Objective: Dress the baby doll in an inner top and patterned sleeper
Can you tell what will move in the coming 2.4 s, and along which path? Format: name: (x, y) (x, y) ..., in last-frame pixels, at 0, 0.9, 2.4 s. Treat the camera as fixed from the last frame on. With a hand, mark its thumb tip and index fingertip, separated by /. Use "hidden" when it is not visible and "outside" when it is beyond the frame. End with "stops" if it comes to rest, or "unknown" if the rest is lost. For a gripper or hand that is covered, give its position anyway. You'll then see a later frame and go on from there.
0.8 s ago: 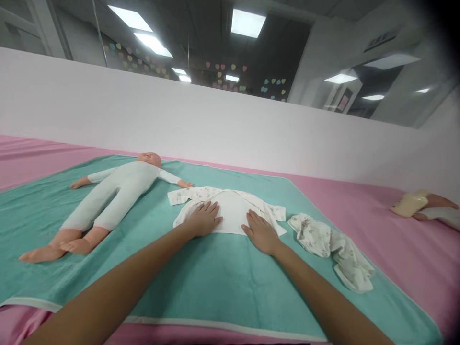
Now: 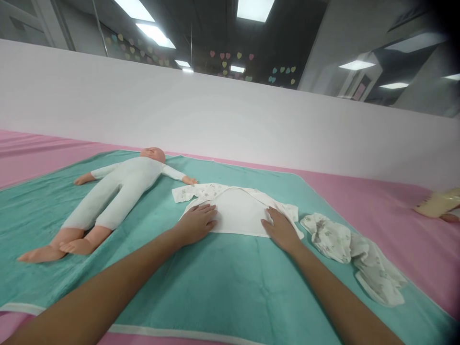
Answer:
right hand: (263, 219)/(265, 210) (264, 220)/(259, 216) (265, 221)/(258, 221)

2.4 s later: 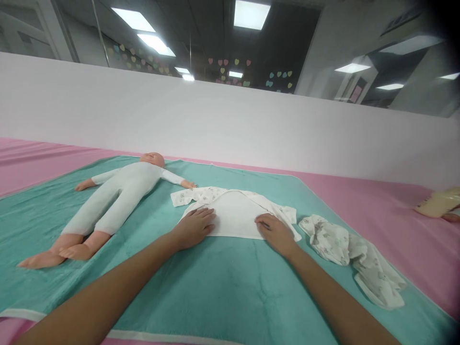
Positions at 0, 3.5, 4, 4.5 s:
baby doll with white cloth body: (132, 181) (119, 175) (192, 190) (266, 205)
right hand: (263, 224)/(256, 223) (140, 167)/(131, 170) unknown

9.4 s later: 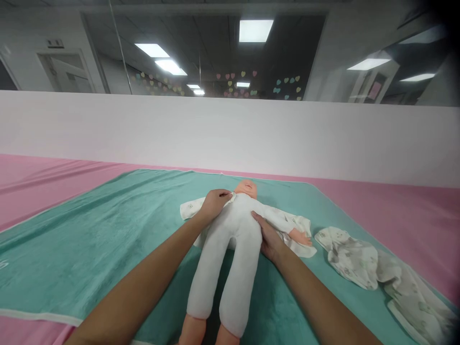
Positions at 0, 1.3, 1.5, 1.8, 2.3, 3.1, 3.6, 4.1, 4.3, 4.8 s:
baby doll with white cloth body: (237, 220) (234, 224) (233, 223) (235, 222) (241, 223) (239, 223) (239, 225) (236, 213) (239, 210) (232, 209)
white patterned baby top: (244, 220) (236, 219) (235, 219) (236, 219) (236, 222) (243, 220) (248, 220) (259, 232) (258, 230) (260, 228)
left hand: (232, 195)/(231, 202) (223, 222)/(220, 218) (216, 228)/(215, 223) (222, 224)/(221, 221) (240, 207)/(246, 205) (249, 211)/(246, 200) (269, 213)/(273, 198) (280, 207)/(285, 205) (282, 209)/(284, 209) (269, 206)/(272, 208)
right hand: (253, 215)/(246, 213) (250, 216)/(243, 214) (250, 216)/(242, 214) (250, 215)/(242, 215) (254, 213)/(246, 212) (254, 214)/(249, 209) (254, 214)/(249, 211) (274, 216)/(270, 210) (288, 221)/(286, 213) (289, 213)/(291, 215)

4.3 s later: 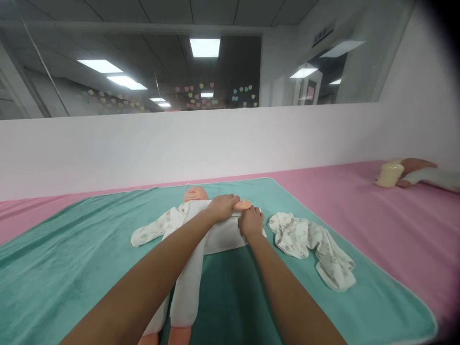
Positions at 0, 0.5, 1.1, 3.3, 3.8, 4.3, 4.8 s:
baby doll with white cloth body: (193, 218) (185, 219) (188, 220) (188, 217) (185, 228) stops
white patterned baby top: (217, 233) (214, 231) (212, 224) (199, 216) (200, 224) (202, 224) (197, 225)
left hand: (232, 207)/(234, 207) (220, 208)/(223, 209) (228, 219)/(227, 215) (220, 216)/(221, 212) (212, 213)/(213, 202) (209, 212)/(214, 207) (189, 198)/(191, 194)
right hand: (242, 218)/(241, 210) (238, 210)/(242, 211) (252, 202)/(258, 203) (209, 237)/(207, 222) (199, 243)/(198, 233) (202, 241)/(193, 243) (209, 221)/(210, 227)

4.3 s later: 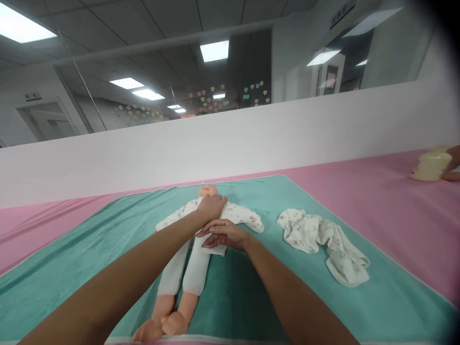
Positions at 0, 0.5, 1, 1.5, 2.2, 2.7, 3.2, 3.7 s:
white patterned baby top: (213, 217) (209, 218) (210, 218) (207, 216) (205, 218) stops
left hand: (220, 207)/(224, 203) (202, 195)/(204, 191) (205, 198)/(207, 196) unknown
right hand: (212, 230)/(204, 232) (219, 215)/(220, 221) (229, 217)/(227, 218) (245, 215)/(240, 207) (235, 216)/(230, 206) (227, 211)/(220, 201) (218, 222)/(217, 216) (224, 214)/(216, 216)

